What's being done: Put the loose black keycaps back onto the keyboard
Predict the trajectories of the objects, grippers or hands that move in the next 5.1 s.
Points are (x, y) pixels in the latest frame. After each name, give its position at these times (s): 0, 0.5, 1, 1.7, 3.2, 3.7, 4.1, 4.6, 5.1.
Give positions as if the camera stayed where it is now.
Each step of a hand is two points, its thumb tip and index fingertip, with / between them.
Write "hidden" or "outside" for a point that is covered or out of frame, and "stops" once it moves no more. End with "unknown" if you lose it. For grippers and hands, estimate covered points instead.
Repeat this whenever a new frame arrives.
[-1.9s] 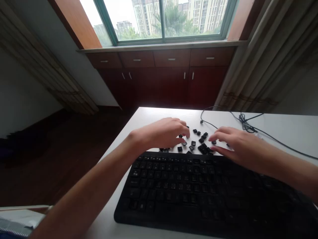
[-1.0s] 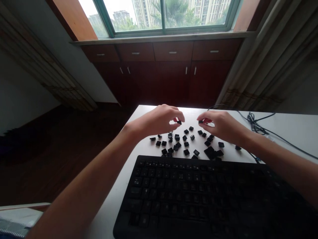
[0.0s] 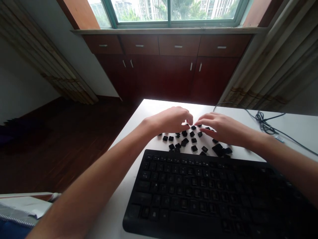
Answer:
small black keycap: (189, 125) (191, 131) (225, 148) (236, 167) (190, 159) (192, 159) stops
small black keycap: hidden hidden hidden (240, 172) (229, 174) (230, 174) (231, 174) stops
left hand: (188, 127)/(192, 127) (193, 136)/(195, 136) (224, 151)/(225, 148) (236, 172)/(239, 168) (187, 160)/(188, 158) (189, 160)/(190, 158) stops
right hand: (201, 130)/(194, 127) (215, 137)/(210, 134) (261, 166)/(250, 152) (243, 178)/(242, 171) (241, 180)/(235, 174) (240, 182)/(234, 173) (240, 181)/(235, 173) (242, 180)/(238, 172) (241, 179)/(236, 170)

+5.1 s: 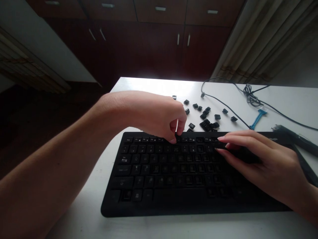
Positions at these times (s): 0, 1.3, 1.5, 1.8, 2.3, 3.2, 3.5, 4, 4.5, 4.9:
right hand: (226, 151)/(222, 142) (226, 150)/(221, 141) (226, 151)/(220, 139) (222, 154)/(222, 145) (225, 153)/(225, 147) (221, 162)/(229, 151) (220, 163)/(230, 152) stops

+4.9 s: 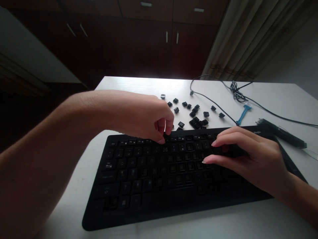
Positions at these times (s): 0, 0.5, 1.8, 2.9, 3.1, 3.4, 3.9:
small black keycap: (166, 137) (167, 138) (167, 137) (167, 138) (167, 138) (175, 136) (178, 134)
left hand: (161, 138)/(163, 136) (161, 138)/(163, 137) (160, 138)/(165, 136) (160, 138)/(166, 137) (161, 138)/(165, 137) (170, 137)/(168, 137) (169, 132)/(179, 130)
right hand: (210, 161)/(218, 150) (209, 161)/(217, 149) (209, 158)/(217, 149) (209, 159)/(216, 149) (209, 157)/(214, 148) (211, 155)/(213, 147) (221, 142)/(214, 137)

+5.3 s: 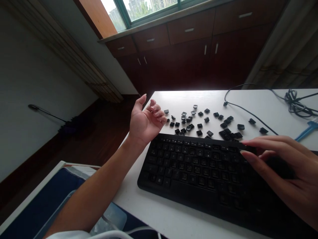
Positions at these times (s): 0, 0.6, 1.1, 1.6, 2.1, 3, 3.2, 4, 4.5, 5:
small black keycap: (241, 147) (236, 152) (229, 156) (220, 147) (220, 151) (216, 153) (216, 153) (218, 155) hidden hidden
left hand: (147, 96)/(152, 103) (159, 95)/(163, 110) (210, 171)/(211, 157) (211, 170)/(212, 155) (210, 166)/(211, 151) (209, 168)/(212, 152) (208, 167)/(211, 153) (208, 170)/(219, 156) (205, 162)/(216, 152) (205, 159)/(213, 151)
right hand: (251, 156)/(246, 145) (247, 160)/(245, 153) (239, 164)/(234, 150) (232, 156)/(224, 142) (229, 158)/(224, 147) (225, 159)/(219, 148) (226, 162)/(219, 153) (225, 164)/(216, 149) outside unknown

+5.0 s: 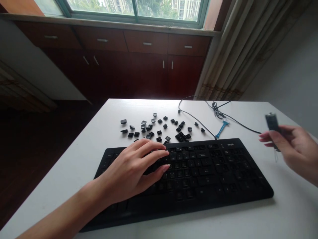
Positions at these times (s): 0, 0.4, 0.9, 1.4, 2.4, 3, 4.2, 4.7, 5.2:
black keycap puller brush tool: (233, 132) (213, 116) (182, 125) (183, 129) (185, 136) (198, 137) (167, 135) (164, 128) (173, 126)
left hand: (163, 166)/(170, 156) (166, 166)/(168, 154) (160, 155)/(165, 142) (157, 153)/(162, 144) (157, 152)/(160, 149) (156, 151)/(159, 146) (160, 155)/(164, 143) (155, 146)/(160, 134) (153, 144)/(153, 142)

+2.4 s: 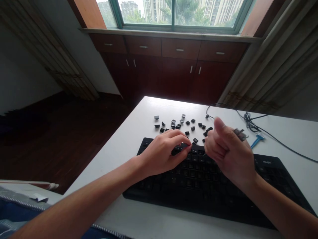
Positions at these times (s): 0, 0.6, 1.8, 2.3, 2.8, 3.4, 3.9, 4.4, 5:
black keycap puller brush tool: (233, 138) (250, 141) (205, 135) (203, 128) (213, 128) (240, 130) (239, 139) (235, 139) (266, 146)
left hand: (189, 149)/(192, 147) (187, 148)/(190, 145) (194, 152)/(197, 142) (192, 142)/(195, 133) (191, 140)/(189, 138) (197, 156)/(199, 153) (197, 157)/(200, 154) (220, 176)/(221, 148) (220, 175)/(217, 150)
right hand: (214, 122)/(223, 152) (220, 121)/(233, 157) (203, 124)/(193, 130) (199, 132)/(191, 127) (212, 120)/(204, 124) (229, 122)/(227, 140) (216, 129)/(225, 158) (213, 133)/(221, 161) (235, 130)/(234, 159)

